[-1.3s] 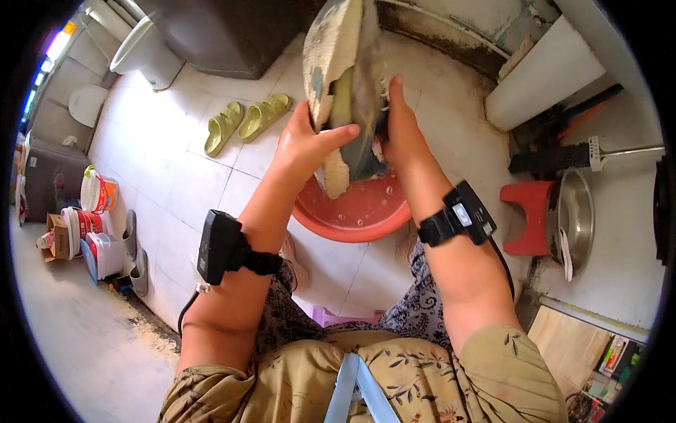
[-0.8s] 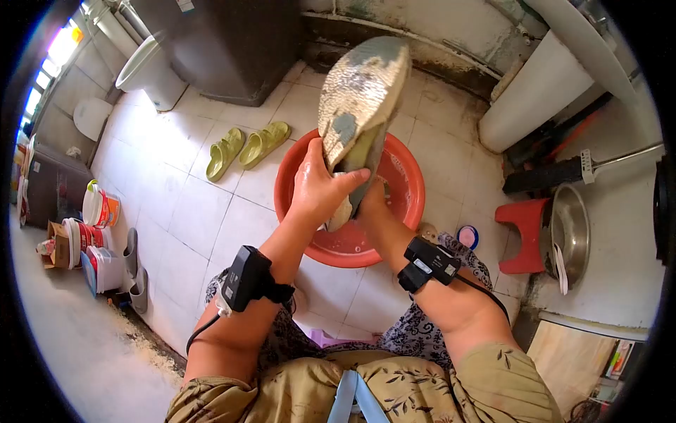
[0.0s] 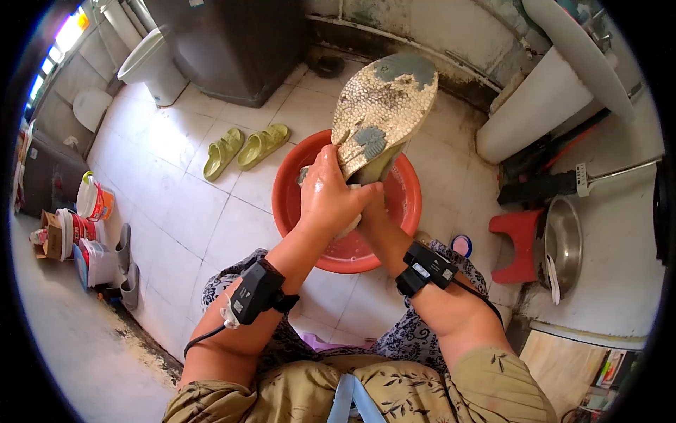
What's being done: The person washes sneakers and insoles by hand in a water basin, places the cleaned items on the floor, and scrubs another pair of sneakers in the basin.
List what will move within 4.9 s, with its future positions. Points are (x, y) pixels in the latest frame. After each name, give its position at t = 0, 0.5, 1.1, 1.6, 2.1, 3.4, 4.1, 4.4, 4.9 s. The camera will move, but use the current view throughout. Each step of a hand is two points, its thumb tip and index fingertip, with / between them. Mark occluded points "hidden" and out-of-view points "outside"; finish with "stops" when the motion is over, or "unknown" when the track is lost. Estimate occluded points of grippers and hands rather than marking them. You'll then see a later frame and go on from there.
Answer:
white and blue sneaker: (375, 135) (380, 148) (394, 151) (391, 153) (347, 136) (366, 147) (348, 193) (345, 197) (346, 199)
left hand: (375, 184)/(341, 152) (380, 192)/(349, 160) (383, 195)/(351, 162) (382, 199)/(351, 165) (349, 171)/(328, 148) (334, 165)/(337, 158) (334, 187)/(331, 156) (322, 177)/(323, 158) (332, 173)/(334, 159)

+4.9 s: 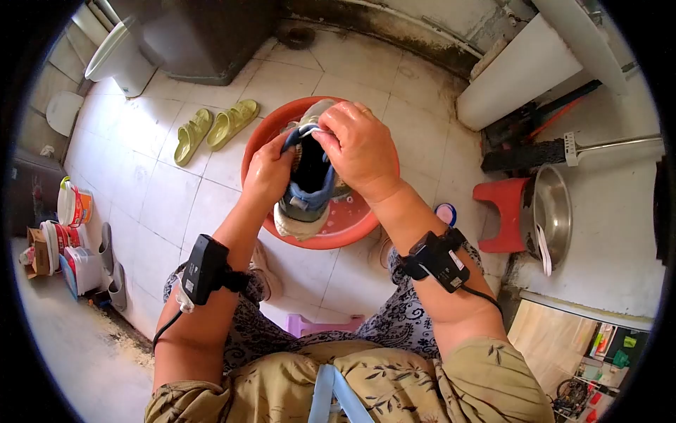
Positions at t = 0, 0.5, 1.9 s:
white and blue sneaker: (309, 169) (306, 177) (306, 151)
left hand: (294, 143)/(296, 127) (303, 147)/(303, 139) (273, 137)/(288, 131)
right hand: (320, 130)/(328, 121) (301, 145)/(310, 135) (331, 139)/(328, 113)

